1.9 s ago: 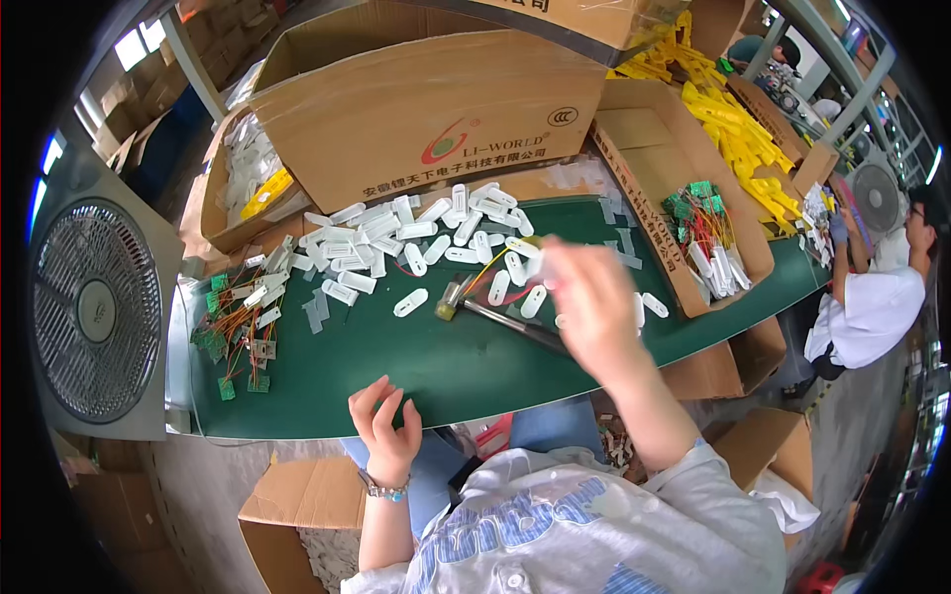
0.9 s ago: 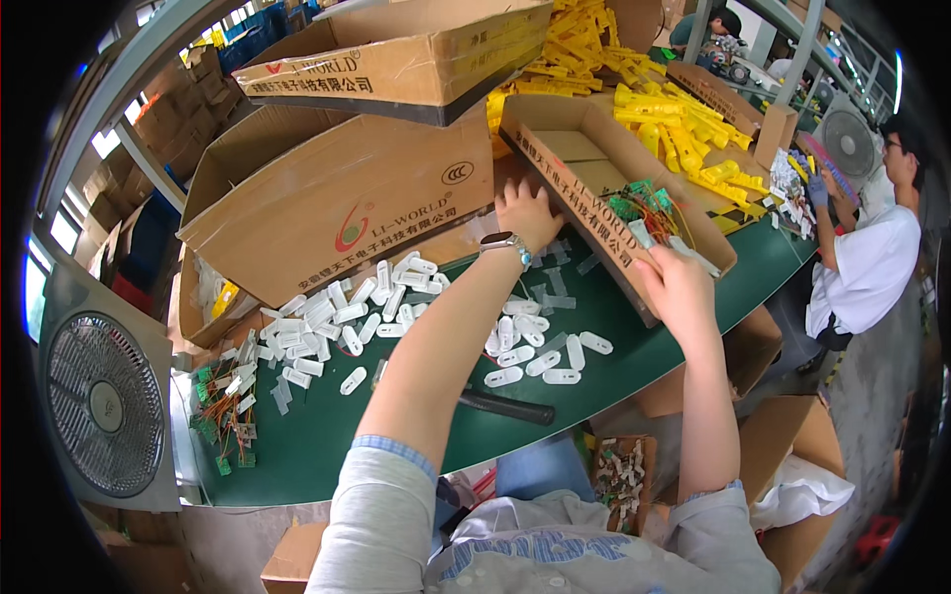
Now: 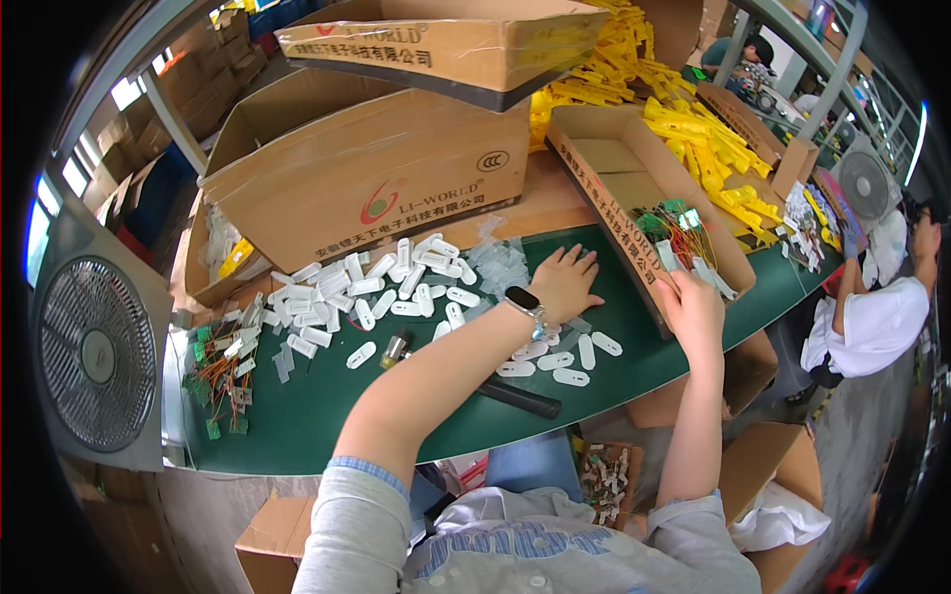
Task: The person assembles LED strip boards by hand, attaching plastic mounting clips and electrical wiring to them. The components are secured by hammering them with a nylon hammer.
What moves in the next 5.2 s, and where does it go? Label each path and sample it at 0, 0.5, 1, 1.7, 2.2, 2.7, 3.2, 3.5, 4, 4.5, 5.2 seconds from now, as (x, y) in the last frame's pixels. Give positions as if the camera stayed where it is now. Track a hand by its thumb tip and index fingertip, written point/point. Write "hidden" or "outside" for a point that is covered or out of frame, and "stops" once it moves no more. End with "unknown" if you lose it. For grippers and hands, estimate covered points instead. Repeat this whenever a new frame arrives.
shallow cardboard tray of assemblies: (645, 208) (623, 228) (625, 233) (620, 243) stops
LED strip with wires and green circuit board: hidden hidden hidden hidden hidden hidden (249, 337) (174, 316) (307, 384) (323, 439) (313, 443)
left hand: (601, 303)/(596, 265) (435, 389)/(427, 359) (297, 328)/(290, 324) (300, 311)/(295, 308) (392, 417)/(386, 408) (258, 367)/(253, 361) (255, 339)/(247, 335) (184, 320)/(188, 319) (308, 381)/(308, 374) (394, 431)/(385, 424) (374, 439)/(369, 436)
right hand: (658, 282)/(671, 289) (646, 322)/(657, 325) (656, 317)/(670, 310) (576, 349)/(581, 331) (426, 435)/(395, 409) (416, 431)/(393, 416) (416, 432)/(391, 416) (411, 434)/(389, 418) (419, 431)/(400, 408) (423, 437)/(403, 410) (423, 447)/(405, 434)

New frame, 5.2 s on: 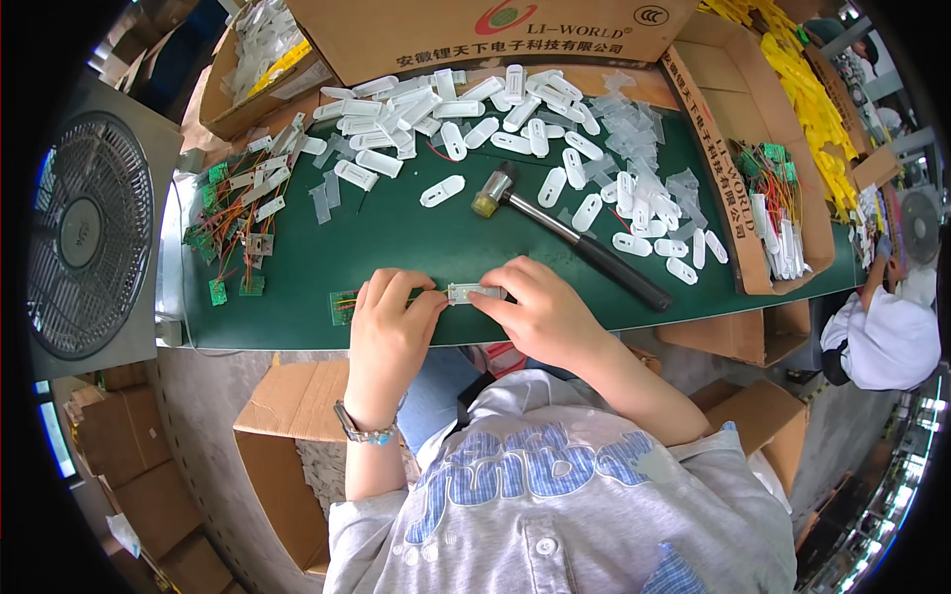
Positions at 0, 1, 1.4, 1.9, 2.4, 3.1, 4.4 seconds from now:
white plastic LED housing: (475, 294) (486, 275) (488, 276) (492, 278) (497, 277) stops
LED strip with wires and green circuit board: (354, 304) (364, 329) (373, 289) (390, 265) (393, 271) stops
clear plastic cover: hidden hidden hidden hidden hidden (614, 109) (549, 283)
left hand: (436, 302)/(432, 298) (454, 306)/(448, 301) (452, 300)/(448, 265) (470, 298)/(475, 257) (477, 297)/(482, 268) stops
right hand: (496, 318)/(476, 299) (518, 290)/(488, 280) (514, 290)/(489, 283) (511, 293)/(494, 288) (519, 282)/(505, 277) (616, 111)/(619, 106) (578, 281)/(571, 258)

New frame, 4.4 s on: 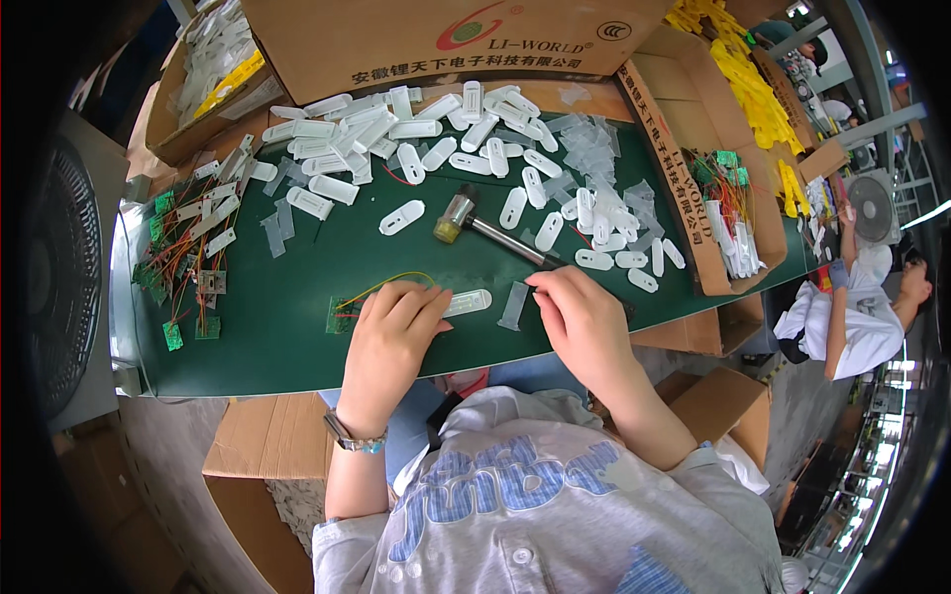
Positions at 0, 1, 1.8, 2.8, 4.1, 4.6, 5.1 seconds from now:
nylon hammer with black handle: (529, 254) (529, 254) (536, 257) (563, 329) (530, 281) stops
white plastic LED housing: (467, 303) (454, 306) (470, 302) (469, 299) (454, 312) (616, 108) (739, 252)
LED strip with wires and green circuit board: (354, 307) (353, 309) (356, 305) (355, 304) (367, 301) (555, 160) (731, 208)
clear plastic cover: (514, 304) (454, 306) (470, 302) (469, 299) (454, 312) (616, 108) (739, 252)
left hand: (440, 326)/(444, 295) (447, 332)/(447, 282) (444, 329)/(443, 305) (449, 324)/(443, 302) (440, 330)/(440, 305) (367, 318)/(371, 305) (394, 312)/(403, 291)
right hand: (542, 300)/(535, 279) (475, 313)/(464, 299) (587, 307)/(592, 274) (604, 381)/(611, 368) (471, 341)/(458, 298) (629, 156)/(628, 123) (755, 262)/(753, 245)

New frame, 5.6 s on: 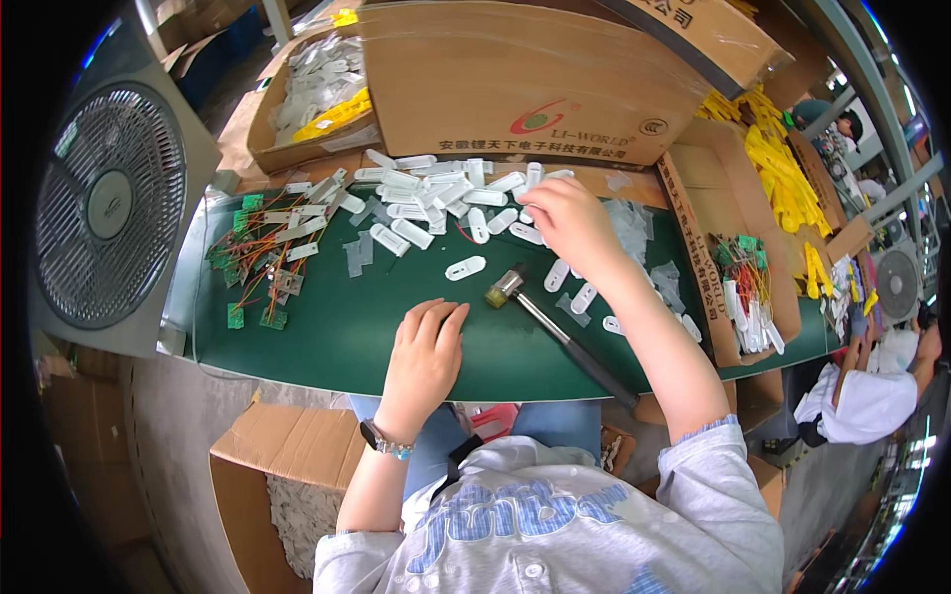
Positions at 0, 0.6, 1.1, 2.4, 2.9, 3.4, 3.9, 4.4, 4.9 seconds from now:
white plastic LED housing: hidden (561, 197) (469, 362) (466, 360) (463, 364) (464, 362) (489, 370) (475, 371) (473, 372)
LED strip with wires and green circuit board: hidden hidden hidden (284, 249) (197, 225) (240, 222) (389, 340) (382, 342) (379, 340)
left hand: (452, 339)/(460, 306) (415, 313)/(424, 293) (296, 234)/(292, 232) (296, 247)/(288, 242) (190, 210)/(195, 207) (238, 220)/(243, 199) (478, 374)/(475, 364) (452, 374)/(449, 368) (442, 376)/(438, 368)
right hand: (535, 211)/(529, 201) (569, 224)/(562, 205) (492, 382)/(477, 363) (486, 379)/(473, 361) (487, 381)/(474, 362) (489, 379)/(473, 362) (494, 381)/(488, 338) (495, 388)/(483, 371) (491, 395)/(473, 376)

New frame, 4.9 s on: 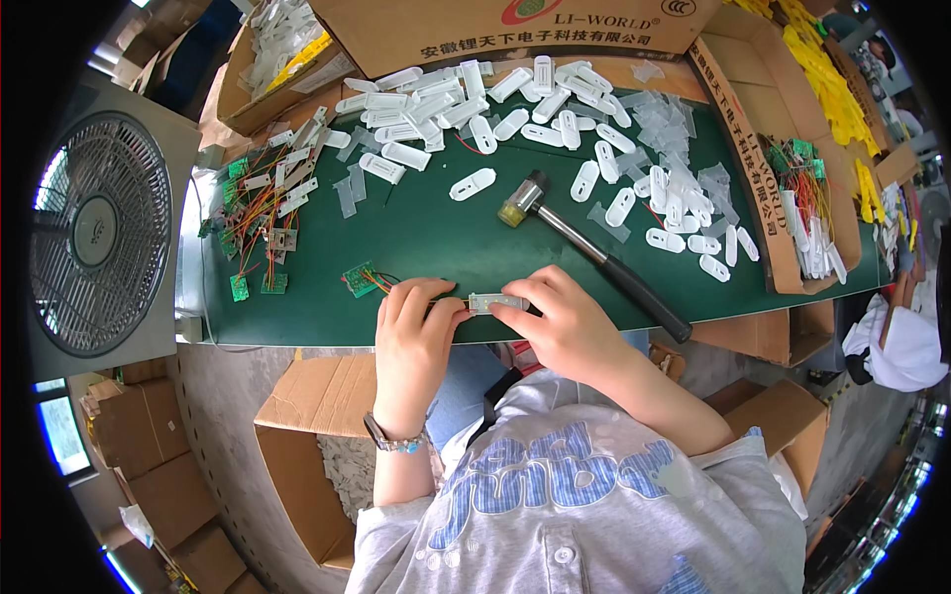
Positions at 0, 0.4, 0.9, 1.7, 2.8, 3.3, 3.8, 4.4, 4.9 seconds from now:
white plastic LED housing: (496, 304) (495, 300) (500, 293) (502, 294) (504, 293) (502, 294) (505, 290) (512, 287) (514, 290)
LED strip with wires and green circuit board: (385, 282) (397, 289) (401, 288) (412, 276) (418, 272) stops
clear plastic cover: hidden hidden hidden hidden hidden hidden hidden (579, 218) (550, 279)
left hand: (461, 313)/(455, 304) (458, 324)/(459, 317) (462, 316)/(462, 306) (473, 309)/(465, 280) (479, 315)/(476, 284) (481, 315)/(475, 288) (481, 311)/(482, 288) (488, 312)/(487, 290) (491, 315)/(489, 288)
right hand: (519, 329)/(497, 309) (517, 328)/(496, 305) (524, 314)/(502, 296) (525, 310)/(504, 296) (522, 310)/(504, 294) (519, 312)/(500, 299) (614, 174)/(603, 163) (596, 232)/(584, 215) (575, 304)/(554, 282)

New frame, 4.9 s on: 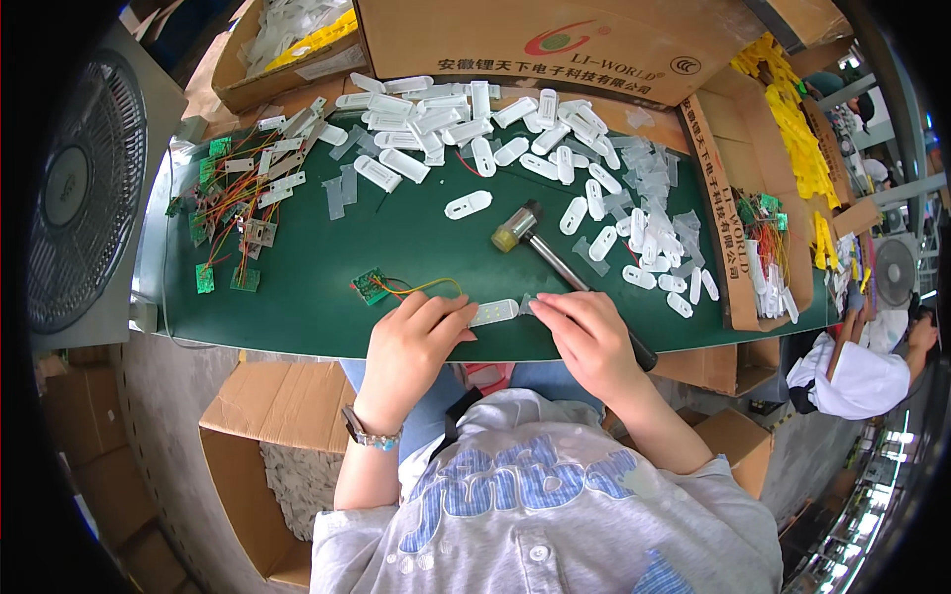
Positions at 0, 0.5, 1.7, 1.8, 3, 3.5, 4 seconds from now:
nylon hammer with black handle: (574, 281) (574, 281) (602, 287) (625, 291) (598, 308) (577, 284) (577, 284)
white plastic LED housing: (493, 312) (478, 315) (496, 308) (497, 308) (491, 311) (488, 331) (570, 175)
LED strip with wires and green circuit board: (404, 287) (408, 287) (410, 285) (412, 284) (405, 284) (409, 302) (528, 206)
clear plastic cover: (529, 304) (479, 315) (496, 308) (497, 308) (491, 311) (488, 331) (570, 175)
left hand: (467, 334)/(470, 308) (469, 341)/(471, 286) (474, 328)/(469, 312) (474, 329)/(470, 311) (472, 335)/(457, 297) (461, 346)/(469, 323) (386, 340)/(397, 331)
right hand: (551, 329)/(534, 307) (502, 338)/(488, 321) (610, 365)/(610, 339) (622, 367)/(624, 337) (615, 362)/(620, 330) (545, 333)/(550, 286) (579, 198)/(568, 180)

